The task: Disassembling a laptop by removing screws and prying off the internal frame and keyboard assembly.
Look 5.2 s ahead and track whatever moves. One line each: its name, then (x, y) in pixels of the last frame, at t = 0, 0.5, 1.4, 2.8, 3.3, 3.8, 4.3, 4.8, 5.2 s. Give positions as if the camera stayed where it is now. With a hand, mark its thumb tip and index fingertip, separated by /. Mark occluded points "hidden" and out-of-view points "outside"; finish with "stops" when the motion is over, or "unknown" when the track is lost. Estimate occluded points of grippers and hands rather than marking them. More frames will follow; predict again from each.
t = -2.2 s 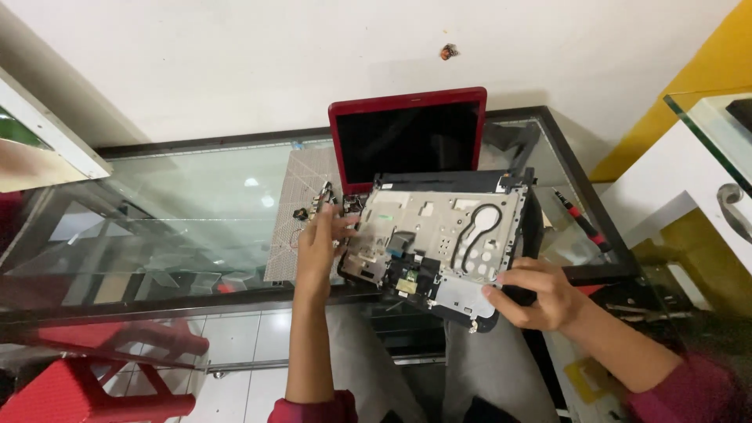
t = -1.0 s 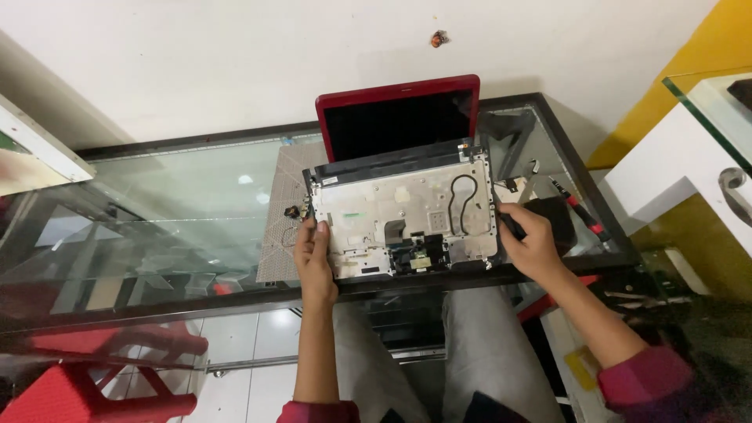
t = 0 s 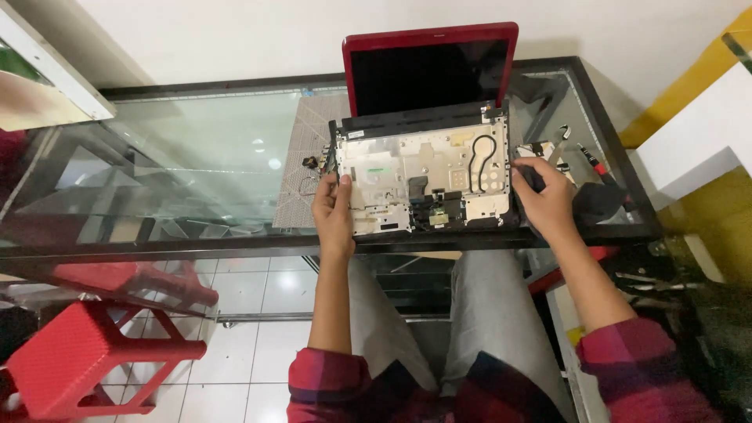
laptop palmrest frame with metal plate: (422, 172) (422, 172) (434, 167) (436, 167) (435, 166) (435, 164) stops
black foam strip: (585, 202) (585, 207) (592, 206) (597, 206) stops
left hand: (342, 183)/(347, 184) (343, 182)/(347, 182) (402, 196)/(412, 180) (413, 195)/(392, 156) (413, 207)/(414, 134) (411, 215)/(413, 144) (416, 211)/(418, 145) (440, 210)/(452, 134) (463, 185)/(470, 133)
right hand: (516, 171)/(514, 162) (503, 176)/(506, 175) (524, 171)/(522, 169) stops

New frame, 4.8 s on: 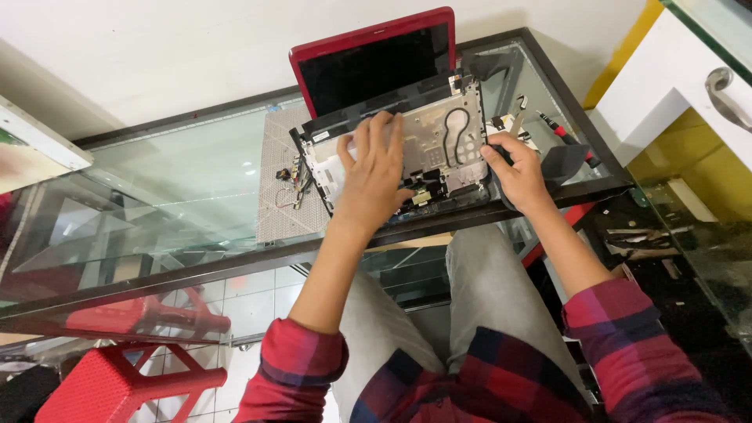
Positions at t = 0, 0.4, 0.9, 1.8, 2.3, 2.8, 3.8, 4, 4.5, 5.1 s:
laptop palmrest frame with metal plate: (394, 152) (394, 149) (392, 150) (391, 152) (380, 157) (399, 164) (398, 173) (397, 174) (398, 174) (391, 176)
red and black screwdriver: (564, 135) (564, 135) (564, 135) (564, 135) (564, 135) (565, 133) (566, 130) (587, 92) (495, 143) (480, 142)
black foam strip: (555, 163) (557, 165) (557, 162) (552, 164) (559, 163) (509, 113) (528, 152) stops
left hand: (405, 196)/(399, 122) (423, 169)/(415, 117) (422, 169)/(419, 126) (322, 185)/(297, 172) (298, 184)/(305, 181) (315, 185)/(325, 183) (317, 190)/(318, 179) (317, 191)/(317, 177) (313, 179)/(322, 179) (312, 181)/(314, 186)
right hand: (483, 147)/(484, 146) (483, 147)/(484, 147) (484, 146)/(482, 149) (487, 147)/(479, 154) (482, 135)/(477, 131) (530, 41)/(513, 44) (566, 136)/(566, 128) (587, 113)/(596, 98) (479, 153)/(488, 151) (467, 148)/(477, 154)

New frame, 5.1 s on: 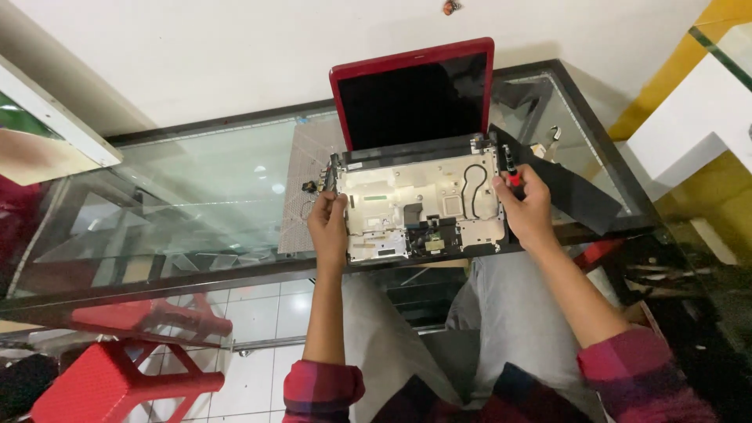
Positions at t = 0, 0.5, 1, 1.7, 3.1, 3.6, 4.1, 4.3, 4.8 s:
red and black screwdriver: (512, 174) (531, 159) (519, 149) (512, 155) (493, 135) (486, 134) (482, 130) (486, 130) (485, 124)
left hand: (340, 199)/(341, 203) (341, 205)/(344, 210) (337, 207)/(333, 212) (334, 209)/(329, 205) (438, 202)/(439, 183) stops
right hand: (498, 178)/(508, 185) (527, 164)/(541, 139) (536, 138)/(531, 136) (530, 141)/(526, 141) (496, 139)/(505, 119) (487, 143)/(490, 118) (482, 141)/(481, 122) (478, 143)/(488, 129) (484, 137)/(479, 125)

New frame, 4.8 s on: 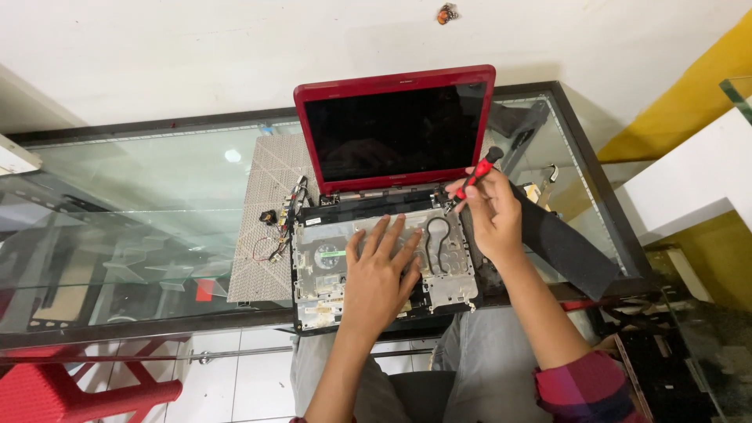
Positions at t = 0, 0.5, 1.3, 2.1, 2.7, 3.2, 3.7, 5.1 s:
red and black screwdriver: (475, 177) (470, 181) (455, 182) (458, 186) (464, 172) (454, 179) (467, 176) (484, 186)
left hand: (417, 258)/(422, 235) (416, 258)/(420, 234) (444, 219)/(443, 189) (446, 216)/(443, 198) (440, 211)/(448, 196) (444, 218)/(448, 195) (442, 213)/(444, 195) (439, 230)/(439, 192)
right hand: (472, 187)/(467, 170) (466, 193)/(468, 164) (448, 194)/(445, 180) (437, 206)/(444, 186) (461, 191)/(459, 165) (449, 194)/(441, 178) (455, 196)/(462, 167) (463, 190)/(462, 187)

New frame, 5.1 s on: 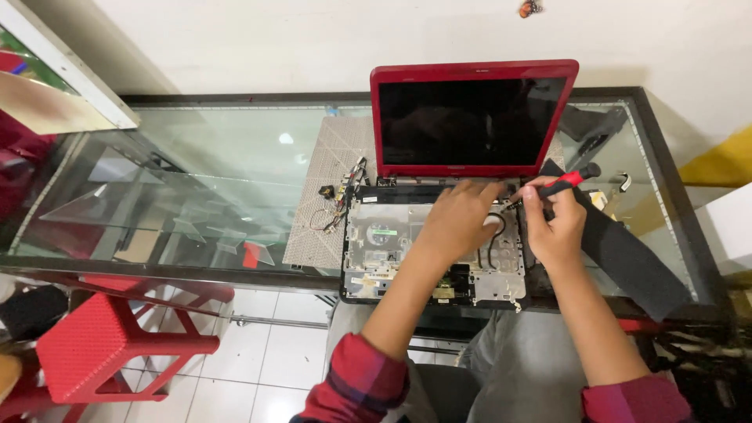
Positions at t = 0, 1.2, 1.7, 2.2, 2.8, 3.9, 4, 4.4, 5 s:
red and black screwdriver: (552, 187) (569, 182) (579, 179) (475, 208) (462, 215) (440, 193) (434, 199) (442, 204) (430, 213)
left hand: (496, 226)/(502, 188) (361, 190)/(362, 190) (360, 196)/(373, 189) stops
right hand: (529, 188)/(528, 185) (546, 180)/(545, 179) (559, 178)/(552, 177) (453, 212)/(451, 212) (441, 220)/(441, 215) (431, 207)/(430, 193) (429, 209)/(428, 194) (435, 214)/(434, 199) (423, 222)/(418, 207)

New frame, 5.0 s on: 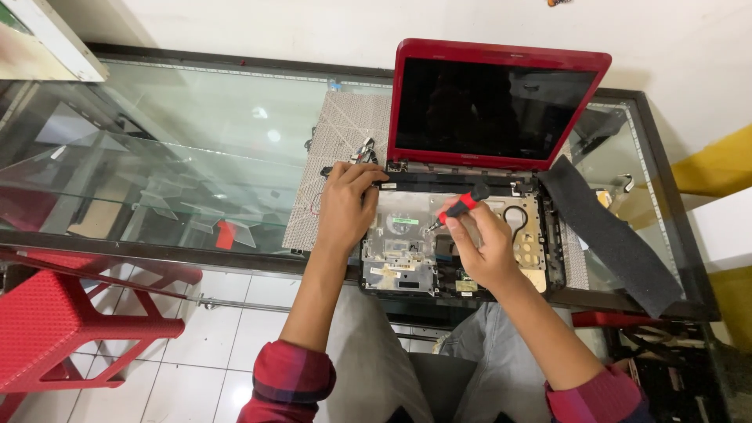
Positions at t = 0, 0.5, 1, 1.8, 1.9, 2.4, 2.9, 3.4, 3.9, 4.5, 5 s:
laptop palmrest frame with metal plate: (451, 236) (452, 237) (451, 237) (451, 235) (452, 236) (451, 235) (454, 235) (453, 235) (456, 236) (463, 240) (474, 252)
red and black screwdriver: (458, 208) (454, 207) (492, 184) (473, 186) (463, 178) (457, 164) (512, 161) (512, 160) (557, 150) (625, 209) (629, 212)
left hand: (369, 186)/(387, 182) (369, 185)/(388, 182) (369, 185)/(385, 181) (368, 186)/(384, 181) (369, 187)/(385, 182) (367, 185)/(384, 182) (439, 226)/(428, 190) (444, 228)/(430, 196) (441, 234)/(432, 201) (441, 232)/(435, 202) (469, 316)/(470, 295)
right hand: (450, 217)/(445, 201) (446, 218)/(441, 202) (477, 195)/(485, 174) (463, 194)/(468, 178) (455, 189)/(459, 170) (451, 172)/(450, 160) (507, 163)/(511, 152) (506, 164)/(509, 153) (557, 150)/(556, 141) (624, 209)/(632, 199) (634, 213)/(638, 203)

